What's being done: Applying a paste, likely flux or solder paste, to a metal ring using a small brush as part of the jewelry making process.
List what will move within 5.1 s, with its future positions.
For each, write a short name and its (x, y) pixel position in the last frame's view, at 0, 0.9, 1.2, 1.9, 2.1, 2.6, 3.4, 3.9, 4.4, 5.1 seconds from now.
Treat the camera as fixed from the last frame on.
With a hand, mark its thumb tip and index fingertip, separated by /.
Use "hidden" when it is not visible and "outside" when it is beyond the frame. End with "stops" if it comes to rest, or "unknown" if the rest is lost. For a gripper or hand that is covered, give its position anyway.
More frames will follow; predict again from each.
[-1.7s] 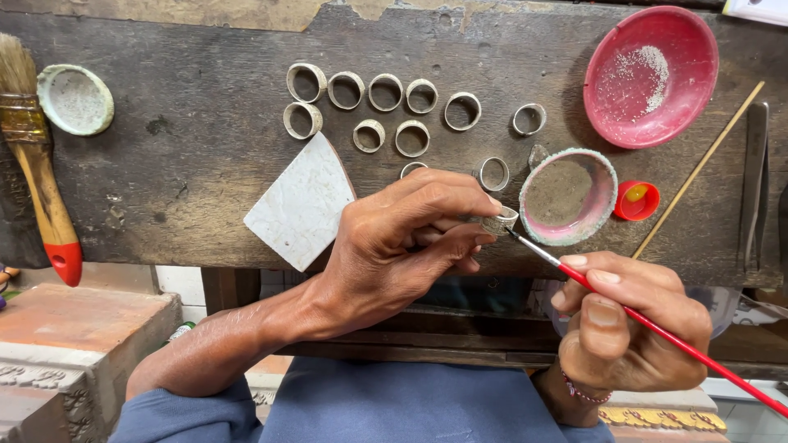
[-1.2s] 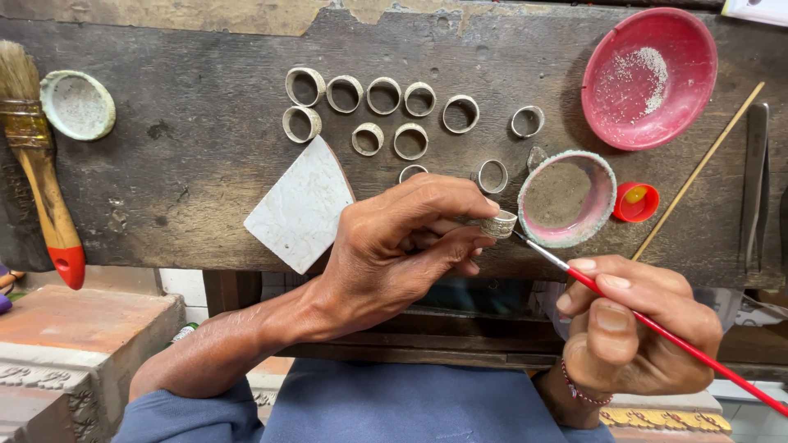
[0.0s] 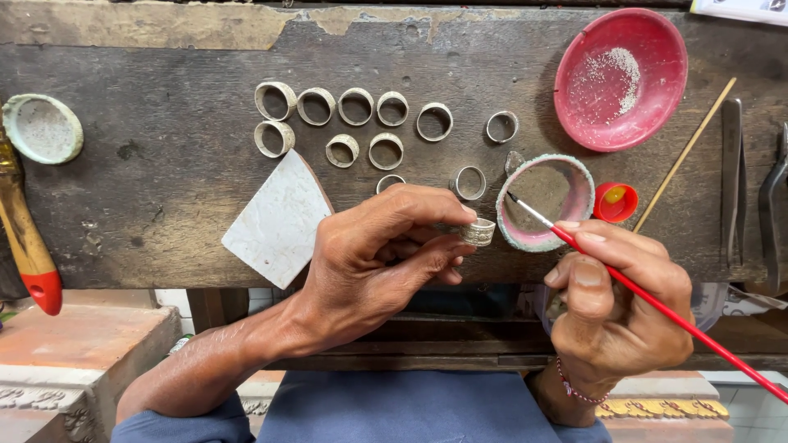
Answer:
thin red-handled brush: (648, 297) (632, 338) (630, 335) (655, 317) (668, 299) (658, 292) (652, 290) (642, 331) (633, 329) (632, 329)
right hand: (590, 251)/(594, 241) (588, 304)/(596, 299) (580, 300)/(590, 296) (622, 290)/(627, 281) (619, 256)/(620, 252) (609, 249)/(613, 238) (608, 256)/(612, 244) (607, 303)/(613, 297) (588, 300)/(593, 293) (584, 295)/(591, 292)

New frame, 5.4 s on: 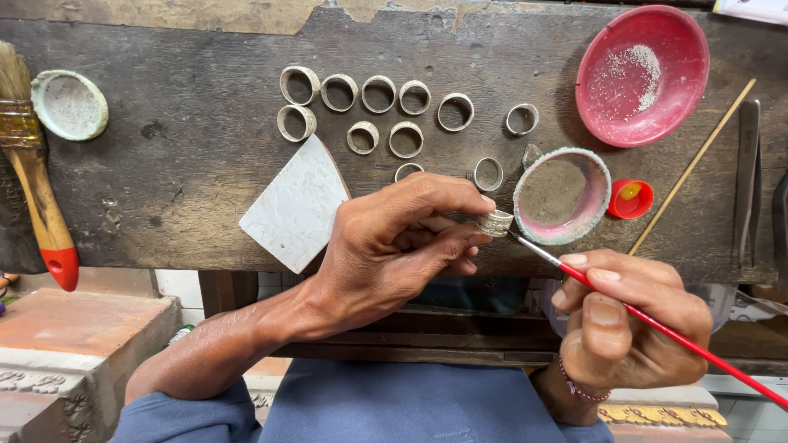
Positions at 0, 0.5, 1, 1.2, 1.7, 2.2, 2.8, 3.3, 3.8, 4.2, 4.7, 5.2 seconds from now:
thin red-handled brush: (649, 319) (652, 324) (652, 327) (651, 328) (651, 328) (679, 289) (670, 277) (667, 276) (666, 287) (665, 316) (654, 323) (652, 323)
right hand: (603, 288)/(609, 283) (607, 289)/(612, 285) (602, 291)/(609, 285) (605, 296)/(609, 288) (607, 296)/(606, 285) (639, 258)/(639, 247) (623, 240)/(619, 230) (618, 242)/(618, 229) (628, 265)/(630, 250) (626, 291)/(634, 282) (609, 289)/(617, 288) (609, 290)/(611, 284)

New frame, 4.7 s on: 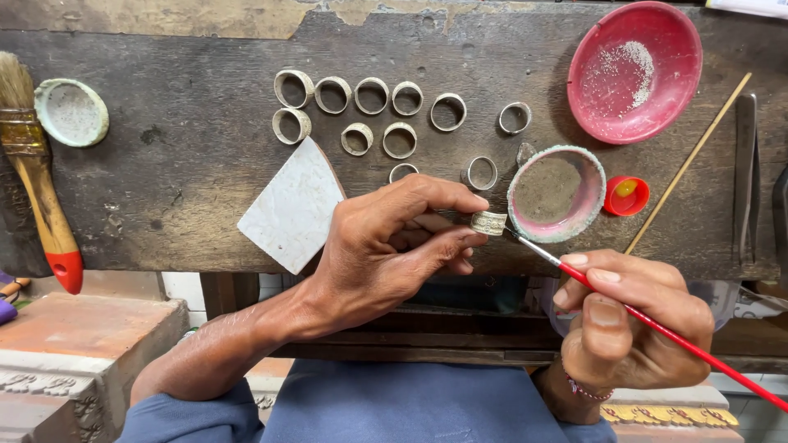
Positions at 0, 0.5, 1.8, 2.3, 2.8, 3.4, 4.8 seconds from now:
thin red-handled brush: (648, 320) (645, 320) (646, 317) (647, 318) (646, 312) (648, 306) (672, 277)
right hand: (602, 286)/(610, 285) (602, 287)/(604, 281) (607, 284)/(610, 282) (612, 291)/(607, 286) (612, 288)/(607, 278) (620, 290)/(614, 275) (628, 239)/(625, 233)

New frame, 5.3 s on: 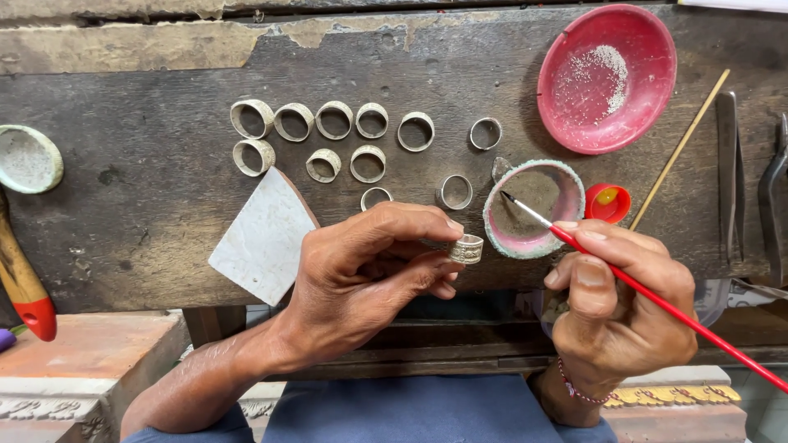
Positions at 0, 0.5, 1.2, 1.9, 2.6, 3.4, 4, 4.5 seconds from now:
thin red-handled brush: (645, 292) (637, 311) (628, 339) (627, 337) (629, 339) (628, 337) (626, 336) (663, 301)
right hand: (594, 251)/(594, 241) (610, 292)/(612, 282) (589, 312)/(593, 305) (592, 311)/(595, 304) (591, 311)/(595, 304) (595, 317)/(595, 303) (586, 311)/(588, 299) (606, 264)/(605, 254)

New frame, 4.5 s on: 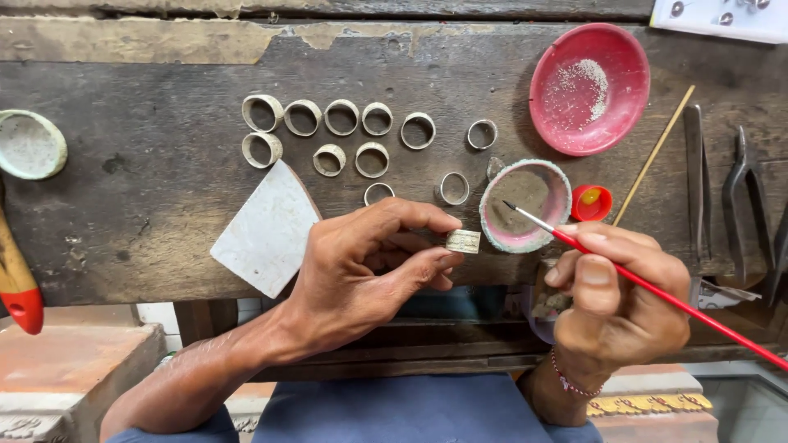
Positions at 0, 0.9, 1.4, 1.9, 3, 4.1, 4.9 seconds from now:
thin red-handled brush: (645, 284) (632, 279) (619, 321) (614, 316) (615, 316) (628, 314) (628, 281)
right hand: (594, 252)/(593, 244) (602, 263)/(597, 251) (582, 296)/(585, 290) (580, 294)/(582, 286) (583, 294)/(583, 287) (598, 289)/(599, 288) (580, 245)/(581, 234)

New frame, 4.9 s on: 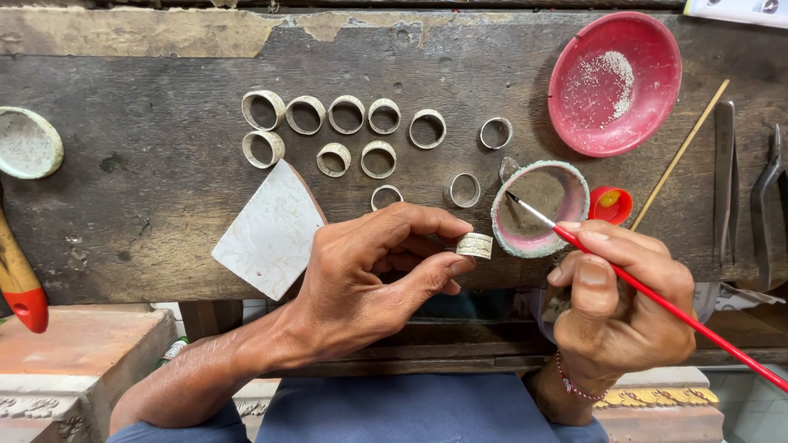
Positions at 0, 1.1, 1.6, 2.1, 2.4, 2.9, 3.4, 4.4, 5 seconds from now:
thin red-handled brush: (648, 293) (637, 338) (636, 338) (635, 337) (635, 337) (633, 335) (632, 337) (647, 286) (645, 305)
right hand: (597, 253)/(598, 240) (591, 306)/(596, 301) (591, 309)/(599, 301) (594, 307)/(598, 299) (590, 306)/(596, 299) (590, 305)/(598, 297) (590, 307)/(593, 300) (601, 253)/(601, 242) (613, 286)/(611, 268)

